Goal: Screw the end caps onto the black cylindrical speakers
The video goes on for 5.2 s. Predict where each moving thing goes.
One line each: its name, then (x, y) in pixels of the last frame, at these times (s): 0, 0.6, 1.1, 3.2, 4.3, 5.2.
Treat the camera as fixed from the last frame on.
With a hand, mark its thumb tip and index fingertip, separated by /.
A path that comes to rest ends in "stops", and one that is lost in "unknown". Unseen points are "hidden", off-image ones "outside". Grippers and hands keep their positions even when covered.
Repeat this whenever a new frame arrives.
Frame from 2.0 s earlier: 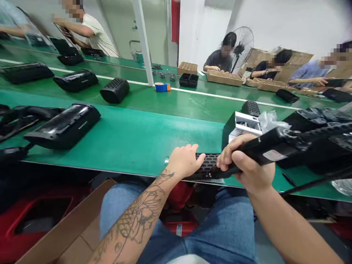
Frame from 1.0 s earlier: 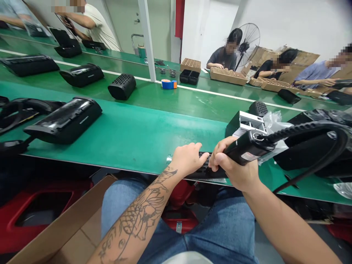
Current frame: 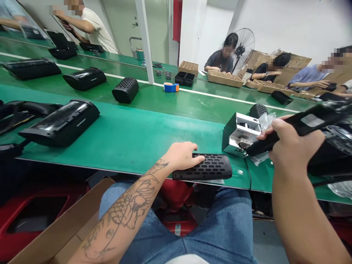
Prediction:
black electric screwdriver: (289, 131) (278, 131) (278, 130) (205, 148) (276, 141) (194, 152)
black perforated cylindrical speaker: (202, 167) (202, 167) (203, 166) (192, 173) (200, 168) (189, 91)
left hand: (203, 157)/(196, 153) (201, 155)/(192, 158) (201, 155)/(192, 158) (194, 161)/(194, 156) (179, 191)/(181, 153) (186, 106)/(172, 98)
right hand: (272, 122)/(273, 125) (270, 125)/(274, 126) (269, 125)/(272, 126) (178, 153)/(186, 150) (320, 122)/(281, 139) (193, 135)/(191, 141)

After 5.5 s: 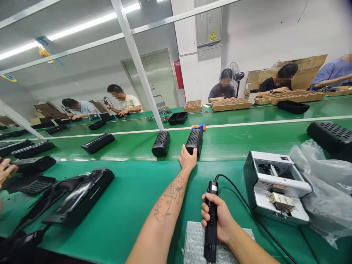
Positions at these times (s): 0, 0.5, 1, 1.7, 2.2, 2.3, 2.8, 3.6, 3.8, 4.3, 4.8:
black electric screwdriver: (211, 222) (210, 215) (229, 255) (328, 195) hidden hidden outside outside outside (344, 204) outside
black perforated cylindrical speaker: (194, 141) (200, 207) stops
black perforated cylindrical speaker: (161, 143) (163, 141) (173, 171) (225, 238) (227, 240) (228, 240) (226, 238) (227, 238) (227, 238) (228, 240) (231, 239)
left hand: (193, 149)/(182, 145) (169, 147)/(154, 146) (166, 191)/(153, 178) outside/(192, 224) outside/(188, 229) outside/(188, 229) outside/(189, 228) outside/(190, 228) outside/(190, 228) outside/(189, 231) outside/(189, 231)
right hand: (204, 192)/(204, 198) (203, 192)/(202, 199) (229, 226)/(222, 231) (295, 182)/(305, 184) unknown

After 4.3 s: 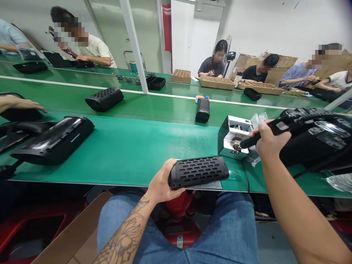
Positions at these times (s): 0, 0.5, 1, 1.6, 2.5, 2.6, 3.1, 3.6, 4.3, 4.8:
black electric screwdriver: (267, 133) (271, 145) (233, 156) (226, 154) (262, 130) (263, 132) (216, 156) (193, 154) (210, 162) (267, 130)
left hand: (182, 187)/(176, 161) (182, 187)/(176, 160) (184, 187)/(177, 159) (184, 187)/(178, 160) (184, 187)/(176, 161) (184, 187)/(177, 160) (186, 189)/(178, 161) (187, 189)/(179, 161) (189, 189)/(175, 165) (205, 229)/(214, 220)
right hand: (257, 123)/(262, 127) (243, 144)/(249, 143) (209, 158)/(215, 157) (204, 161)/(211, 160) (248, 127)/(252, 128) (250, 125)/(255, 127) (189, 160)/(196, 154) (169, 165)/(177, 162) (183, 170)/(192, 162) (257, 119)/(261, 124)

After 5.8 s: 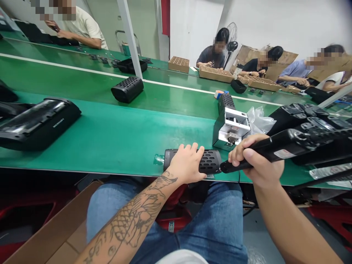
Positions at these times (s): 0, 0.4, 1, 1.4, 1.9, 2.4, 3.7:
black electric screwdriver: (264, 152) (256, 152) (259, 149) (255, 125) (278, 135) (228, 143) (260, 120)
left hand: (205, 175)/(201, 150) (205, 175)/(201, 151) (205, 175)/(201, 150) (205, 172)/(200, 149) (194, 150)/(195, 142) (192, 149)/(193, 146) (192, 149)/(193, 151)
right hand: (241, 150)/(245, 148) (232, 151)/(239, 152) (238, 148)/(242, 148) (246, 117)/(250, 120) (257, 128)/(256, 129) (205, 144)/(209, 143) (249, 112)/(251, 118)

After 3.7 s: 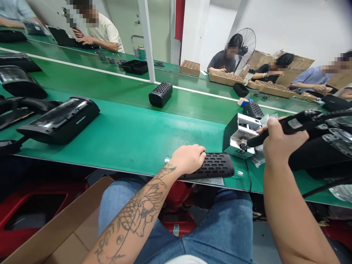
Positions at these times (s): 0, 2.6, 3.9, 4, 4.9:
black electric screwdriver: (281, 129) (274, 145) (250, 158) (249, 159) (292, 139)
black perforated cylindrical speaker: (206, 166) (207, 165) (214, 102) stops
black perforated cylindrical speaker: (161, 94) (161, 94) (184, 91) (183, 91) (229, 156)
left hand: (204, 153)/(204, 155) (182, 190)/(188, 155) (183, 102)/(171, 94) (182, 99)/(170, 94) (181, 178)/(185, 152)
right hand: (268, 120)/(270, 126) (329, 123)/(281, 135) unknown

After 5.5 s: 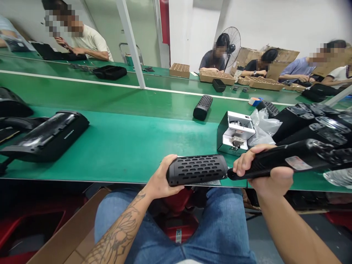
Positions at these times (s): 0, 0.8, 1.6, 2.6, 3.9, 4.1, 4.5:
black electric screwdriver: (275, 161) (272, 161) (263, 155) (273, 131) (230, 155) (228, 157) (226, 158)
black perforated cylindrical speaker: (197, 169) (200, 164) (199, 165) (195, 169) (177, 173) (175, 172) (173, 173)
right hand: (287, 171)/(254, 152) (282, 170)/(252, 156) (271, 166)/(245, 156) (277, 119)/(267, 123) (239, 160)/(220, 146) (232, 167)/(217, 152) (222, 171)/(212, 160)

